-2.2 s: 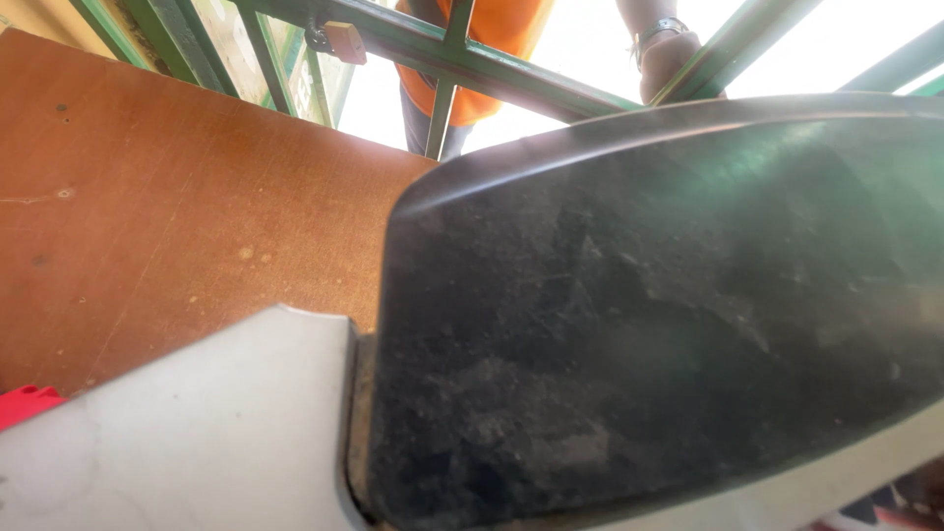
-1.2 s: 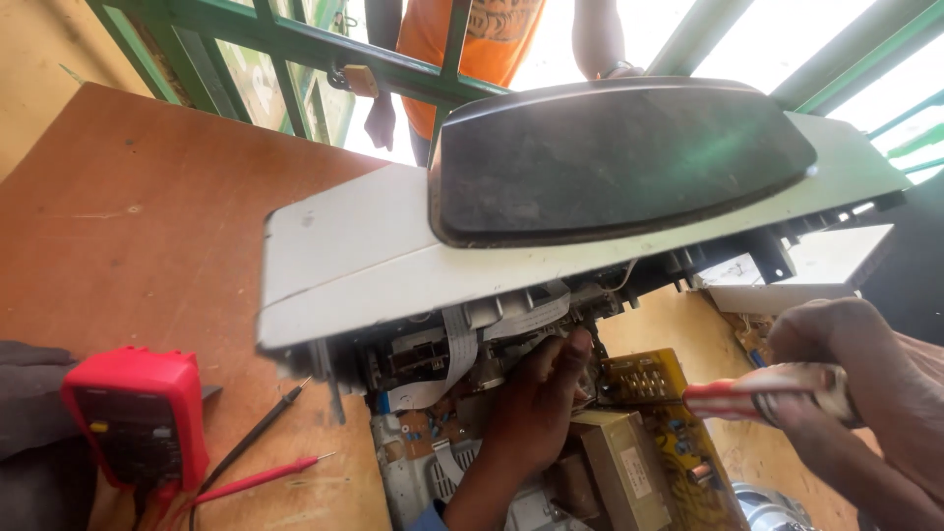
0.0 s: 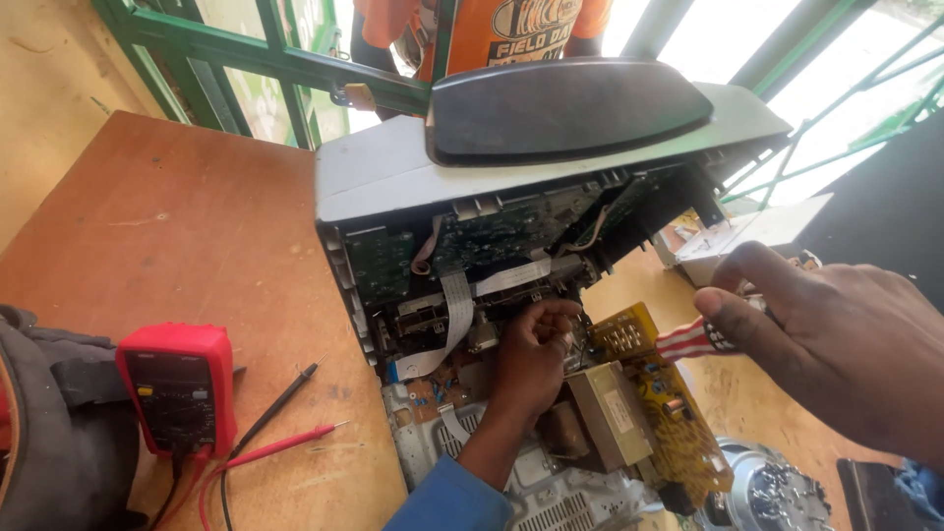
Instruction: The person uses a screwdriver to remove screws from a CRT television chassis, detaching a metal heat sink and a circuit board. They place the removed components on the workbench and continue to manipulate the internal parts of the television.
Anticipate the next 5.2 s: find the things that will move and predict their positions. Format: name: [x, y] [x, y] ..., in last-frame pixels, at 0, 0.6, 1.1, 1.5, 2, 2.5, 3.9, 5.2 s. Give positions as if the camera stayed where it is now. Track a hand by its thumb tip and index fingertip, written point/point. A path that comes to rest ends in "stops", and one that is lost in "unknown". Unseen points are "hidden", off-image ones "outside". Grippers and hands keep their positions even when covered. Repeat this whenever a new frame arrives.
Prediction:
red and white striped screwdriver: [671, 344] [683, 343] [695, 350] [704, 351] [696, 353] [692, 357] [828, 529] [739, 488]
left hand: [559, 342]/[578, 313] [643, 360]/[655, 339] [656, 361]/[659, 348] [662, 359]/[654, 347] [653, 363]/[652, 353] [653, 366]/[641, 330] outside outside
right hand: [710, 300]/[726, 299] [696, 297]/[723, 293] [723, 306]/[742, 293] [721, 297]/[745, 298] [705, 300]/[738, 301] [719, 304]/[744, 286] outside outside/[748, 512]

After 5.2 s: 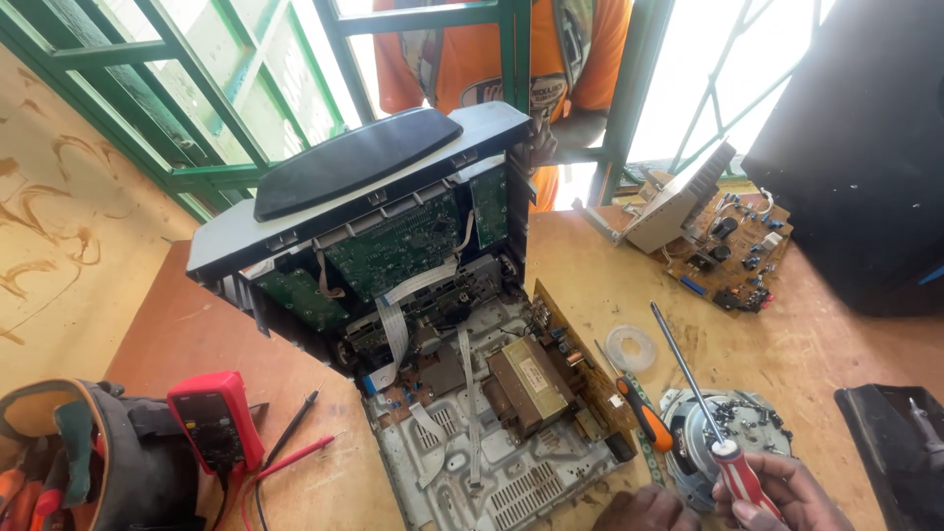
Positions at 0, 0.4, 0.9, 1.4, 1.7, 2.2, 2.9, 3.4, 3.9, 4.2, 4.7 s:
red and white striped screwdriver: [721, 442] [725, 446] [821, 457] [841, 449] [827, 447] [845, 449] [881, 437] [849, 429] [865, 437] [800, 450] [662, 405]
left hand: outside/[683, 524] [673, 499]/[705, 504] [680, 522]/[677, 528] [669, 507]/[695, 507] [682, 500]/[694, 477] [715, 513]/[701, 452] [768, 510]/[763, 463] [752, 460]/[769, 447] [772, 468]/[777, 450] outside/[573, 505] outside
right hand: [737, 505]/[738, 467] [741, 512]/[740, 470] [810, 498]/[810, 479] [807, 491]/[824, 463] [795, 491]/[811, 462] [808, 488]/[831, 464] [817, 452]/[868, 454] [800, 448]/[846, 446] [815, 451]/[859, 448] [753, 481]/[759, 476] [633, 425]/[643, 452]

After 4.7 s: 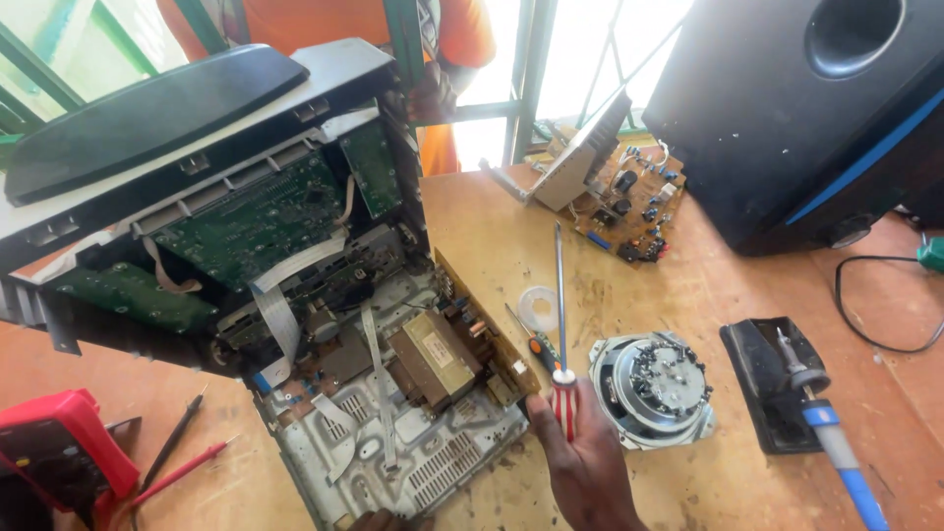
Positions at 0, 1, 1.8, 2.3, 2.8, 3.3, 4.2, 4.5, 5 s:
red and white striped screwdriver: [563, 373] [511, 256] [579, 286] [606, 324] [621, 312] [713, 287] [519, 334] [524, 319] [561, 405]
open electronics chassis with silver front panel: [310, 295] [248, 389] stops
finned metal heat sink: [580, 153] [580, 153] [594, 145] [597, 143] [566, 109] [637, 234] [553, 413] [555, 398] [530, 368]
left hand: [453, 517]/[434, 524] [510, 442]/[498, 465] [592, 190]/[570, 142] [612, 174]/[581, 150] [579, 127]/[546, 146] [625, 350]/[571, 294] [514, 495]/[498, 448] [535, 476]/[504, 415] [490, 492]/[462, 421]
right hand: [536, 397]/[547, 421] [493, 280]/[501, 291] [559, 307]/[555, 311] [576, 341]/[567, 331] [590, 331]/[575, 326] [653, 347]/[648, 309] [562, 449]/[518, 392] [579, 402]/[540, 388] [541, 381]/[520, 374]

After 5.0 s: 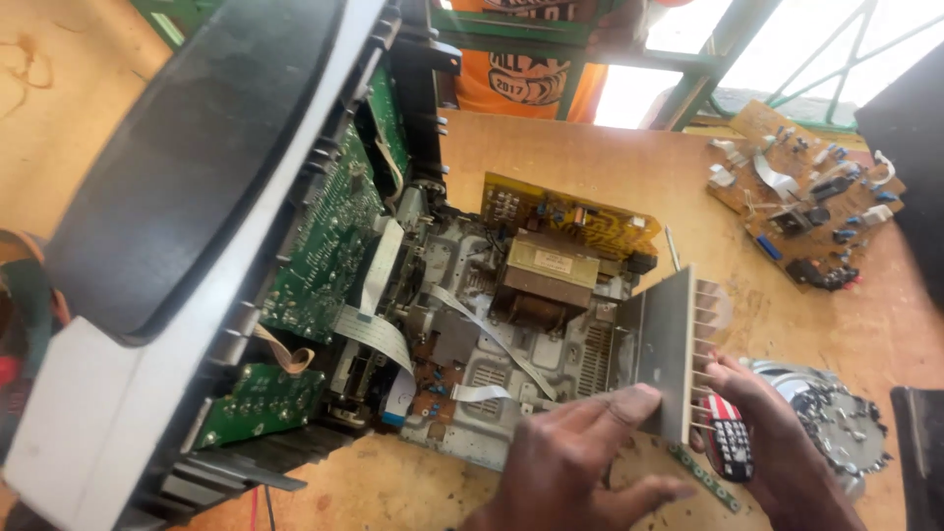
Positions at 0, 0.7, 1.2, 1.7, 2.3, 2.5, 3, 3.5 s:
red and white striped screwdriver: [717, 406] [714, 382] [711, 375] stops
finned metal heat sink: [667, 354] [670, 358] [668, 357] [671, 358] [672, 373] [672, 375] [677, 369] [678, 369]
narrow white ribbon cable: [494, 335] [472, 322] [457, 327] stops
left hand: [685, 482]/[651, 394] [481, 394]/[527, 367] [503, 422]/[494, 409] [539, 423]/[526, 407] [518, 419]/[527, 413] [518, 418]/[529, 409] stops
right hand: [704, 374]/[665, 357] [736, 377]/[682, 369] [728, 371]/[675, 374] [730, 369]/[677, 347] [728, 380]/[671, 355] [732, 386]/[674, 360] [734, 382]/[675, 358] [734, 378]/[678, 361]

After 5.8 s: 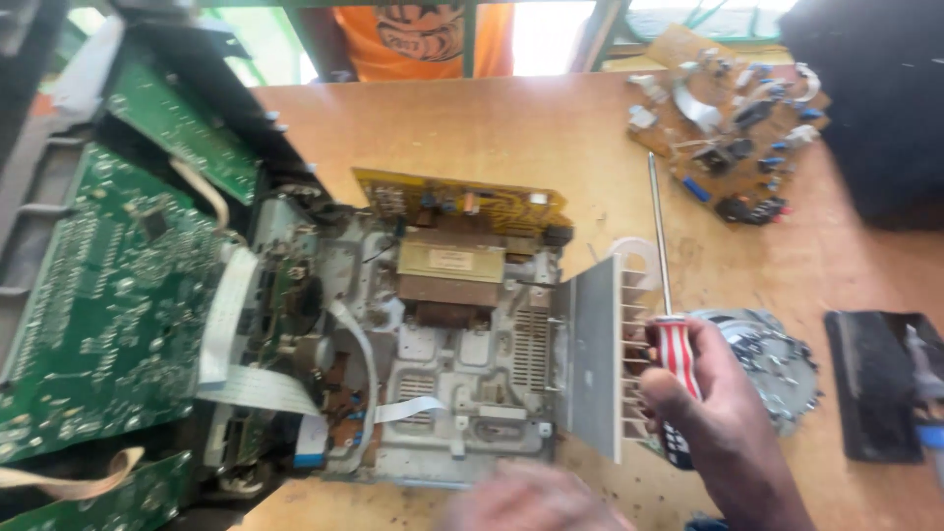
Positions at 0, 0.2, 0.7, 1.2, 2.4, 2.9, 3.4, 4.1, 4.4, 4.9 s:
red and white striped screwdriver: [668, 317] [684, 322] [918, 378] [914, 379] outside [925, 431] outside [820, 298] [853, 305] [835, 321]
left hand: [523, 471]/[551, 497] [668, 495]/[657, 459] [720, 476]/[669, 360] [751, 459]/[707, 353] [766, 460]/[758, 459] [764, 452]/[749, 463] [766, 448]/[749, 456] [766, 447]/[740, 447] [757, 446]/[730, 446] [750, 443]/[726, 439]
right hand: [656, 378]/[641, 341] [649, 387]/[658, 346] [834, 398]/[870, 405] [823, 378]/[843, 394] [907, 458]/[929, 447] [842, 438]/[908, 437] [845, 414]/[896, 427] [802, 343]/[805, 322] [810, 343]/[829, 325] [777, 366]/[824, 344]

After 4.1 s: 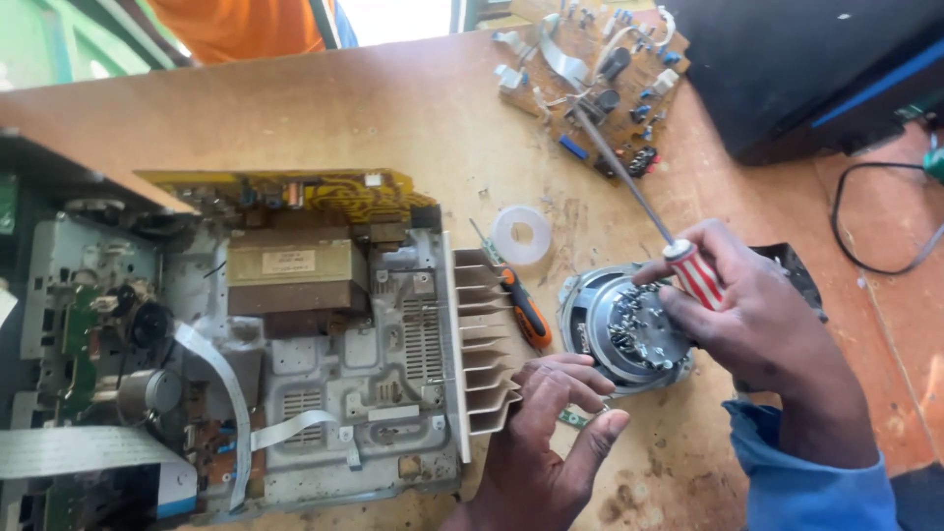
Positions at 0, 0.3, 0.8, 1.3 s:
red and white striped screwdriver: [676, 248] [704, 250] [691, 268] [694, 274]
left hand: [619, 413]/[597, 417] [612, 412]/[589, 417] [607, 411]/[586, 410] [595, 413]/[587, 416]
right hand: [663, 295]/[666, 273] [672, 294]/[686, 273] [645, 322]/[685, 292] [646, 339]/[695, 294]

